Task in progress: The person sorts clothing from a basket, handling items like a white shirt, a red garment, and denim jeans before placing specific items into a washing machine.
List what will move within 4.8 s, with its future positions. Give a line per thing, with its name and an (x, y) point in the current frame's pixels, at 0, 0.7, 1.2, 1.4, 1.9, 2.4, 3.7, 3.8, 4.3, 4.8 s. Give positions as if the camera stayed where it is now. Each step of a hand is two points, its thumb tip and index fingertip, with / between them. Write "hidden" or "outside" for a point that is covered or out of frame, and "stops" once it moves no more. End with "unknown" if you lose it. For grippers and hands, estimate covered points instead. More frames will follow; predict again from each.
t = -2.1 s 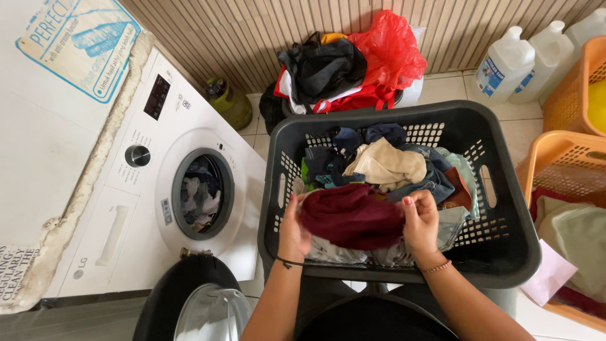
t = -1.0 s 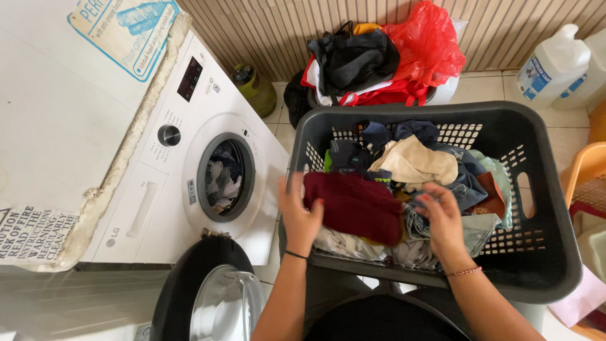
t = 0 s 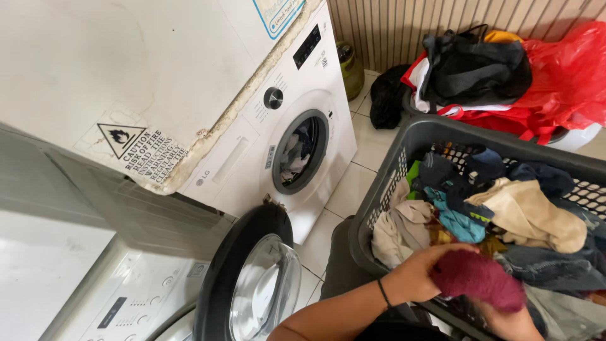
maroon garment: (475, 278) (355, 202) hidden hidden hidden hidden hidden hidden hidden hidden
blue denim jeans: (559, 265) (559, 265) (559, 265) (559, 265) (559, 265) (565, 281) (595, 340) (585, 336) (573, 297) (485, 248)
left hand: (462, 287)/(471, 247) (348, 197)/(348, 191) (322, 134)/(318, 132) (340, 155)/(342, 151) (372, 178)/(376, 168) (411, 227)/(410, 200) outside/(558, 279) (545, 322)/(546, 286) (527, 258)/(539, 267) (488, 282)/(486, 264)

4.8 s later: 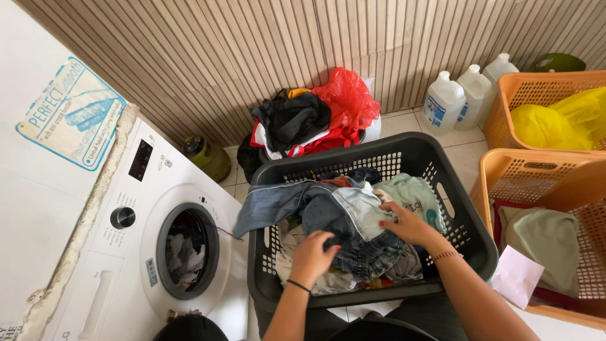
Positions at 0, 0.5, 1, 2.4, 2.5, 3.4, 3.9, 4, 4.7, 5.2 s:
blue denim jeans: (341, 223) (329, 214) (330, 220) (325, 220) (334, 222) (344, 248) (348, 247) (350, 248) (365, 237) (370, 245)
left hand: (338, 247)/(331, 235) (361, 248)/(337, 217) (367, 262)/(366, 261) (355, 232)/(340, 219) (362, 246)/(331, 209) (333, 240)/(338, 221) (327, 231)/(318, 207) (329, 226)/(315, 197) (366, 291)/(353, 279) (353, 222)/(348, 224)
right hand: (381, 222)/(381, 207) (372, 252)/(365, 207) (378, 237)/(363, 215) (365, 242)/(363, 205) (372, 233)/(371, 208) (371, 238)/(372, 229) (385, 247)/(391, 248) (388, 241)/(394, 245) (406, 202)/(389, 191) (406, 205)/(398, 209)

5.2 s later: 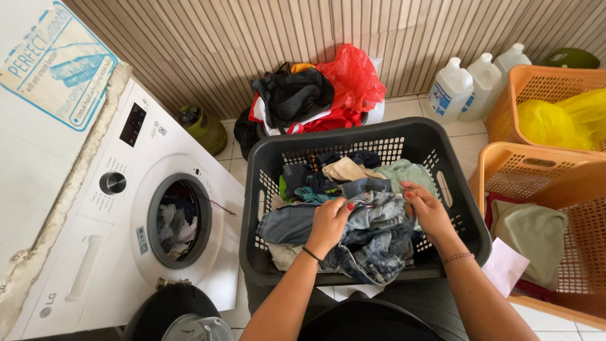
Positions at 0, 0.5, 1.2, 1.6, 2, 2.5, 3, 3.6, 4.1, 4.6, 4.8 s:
blue denim jeans: (367, 230) (350, 221) (350, 221) (365, 216) (375, 220) (380, 217) (373, 218) (362, 213) (359, 222) (373, 220) (372, 218)
left hand: (353, 206)/(347, 208) (324, 185)/(328, 199) (348, 216)/(338, 199) (315, 196)/(313, 214) (368, 220)/(374, 211) (353, 222)/(356, 220) (366, 244)/(366, 240) (318, 223)/(313, 192) (343, 216)/(342, 212) (367, 215)/(365, 214) (369, 212)/(368, 210)
right hand: (408, 192)/(399, 196) (372, 251)/(379, 246) (368, 228)/(371, 224) (440, 205)/(437, 206) (416, 204)/(411, 205) (429, 201)/(433, 192) (391, 218)/(395, 219) (435, 199)/(432, 194) (392, 227)/(388, 220) (394, 238)/(387, 229) (390, 237)/(389, 222)

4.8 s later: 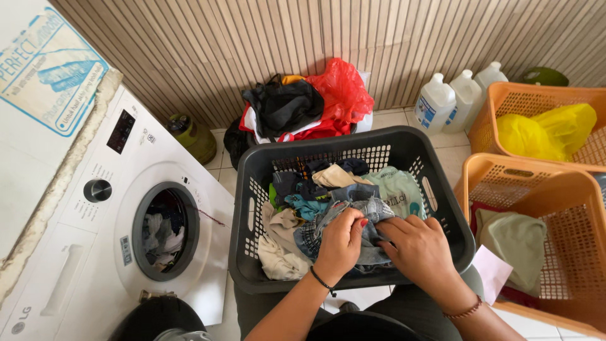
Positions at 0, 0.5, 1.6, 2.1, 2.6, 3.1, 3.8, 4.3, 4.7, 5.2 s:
left hand: (362, 220)/(361, 218) (349, 241)/(351, 209) (377, 231)/(378, 224) (362, 230)/(361, 226) (363, 248)/(366, 238) (354, 246)/(355, 244) (355, 243)/(355, 241) (337, 237)/(334, 235) (359, 274)/(358, 215) (365, 251)/(361, 226)
right hand: (382, 245)/(381, 230) (406, 230)/(407, 224) (398, 231)/(398, 226) (398, 234)/(395, 228) (383, 237)/(381, 230) (401, 222)/(399, 219) (377, 241)/(383, 239) (370, 244)/(379, 231) (380, 246)/(383, 245) (412, 227)/(406, 233)

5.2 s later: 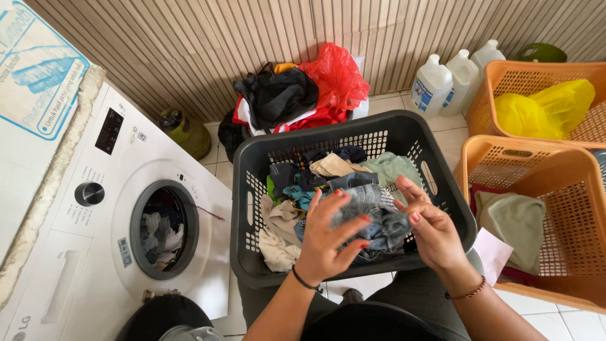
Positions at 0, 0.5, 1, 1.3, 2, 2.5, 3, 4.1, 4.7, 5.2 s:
left hand: (366, 242)/(361, 217) (356, 239)/(359, 241) (369, 245)/(367, 238) (352, 245)/(354, 206) (364, 230)/(360, 218) (372, 252)/(356, 207) (345, 239)/(345, 232) (361, 249)/(359, 241) (346, 244)/(346, 232) (350, 251)/(352, 242)
right hand: (413, 215)/(407, 221) (409, 207)/(407, 206) (386, 230)/(390, 225) (401, 227)/(400, 226) (395, 217)/(394, 217) (388, 223)/(390, 220) (434, 203)/(433, 202) (394, 228)/(394, 225) (407, 222)/(406, 211) (394, 222)/(389, 213)

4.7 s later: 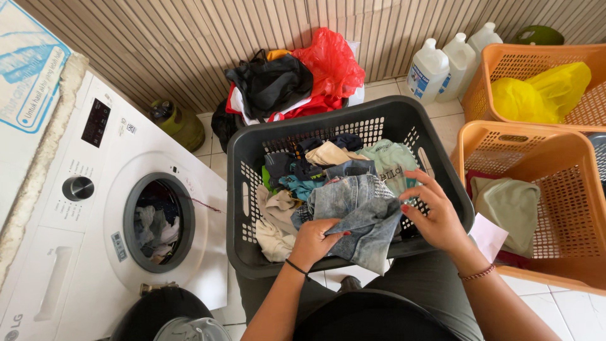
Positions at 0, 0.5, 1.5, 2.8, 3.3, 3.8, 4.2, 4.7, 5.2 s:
blue denim jeans: (356, 214) (355, 216) (356, 213) (354, 219) (354, 215) (340, 203) (315, 195) (346, 178) (325, 198)
left hand: (343, 235)/(343, 223) (347, 242)/(349, 233) (358, 227)/(360, 210) (348, 237)/(339, 216) (357, 234)/(352, 221) (300, 196)/(305, 196) (235, 192)/(238, 186) (229, 203)/(212, 204) (333, 224)/(318, 194)
right hand: (403, 211)/(403, 200) (391, 212)/(385, 203) (399, 198)/(396, 199) (382, 231)/(385, 225) (390, 222)/(400, 213) (383, 233)/(393, 185) (359, 219)/(366, 210) (414, 181)/(414, 169) (352, 224)/(354, 220)

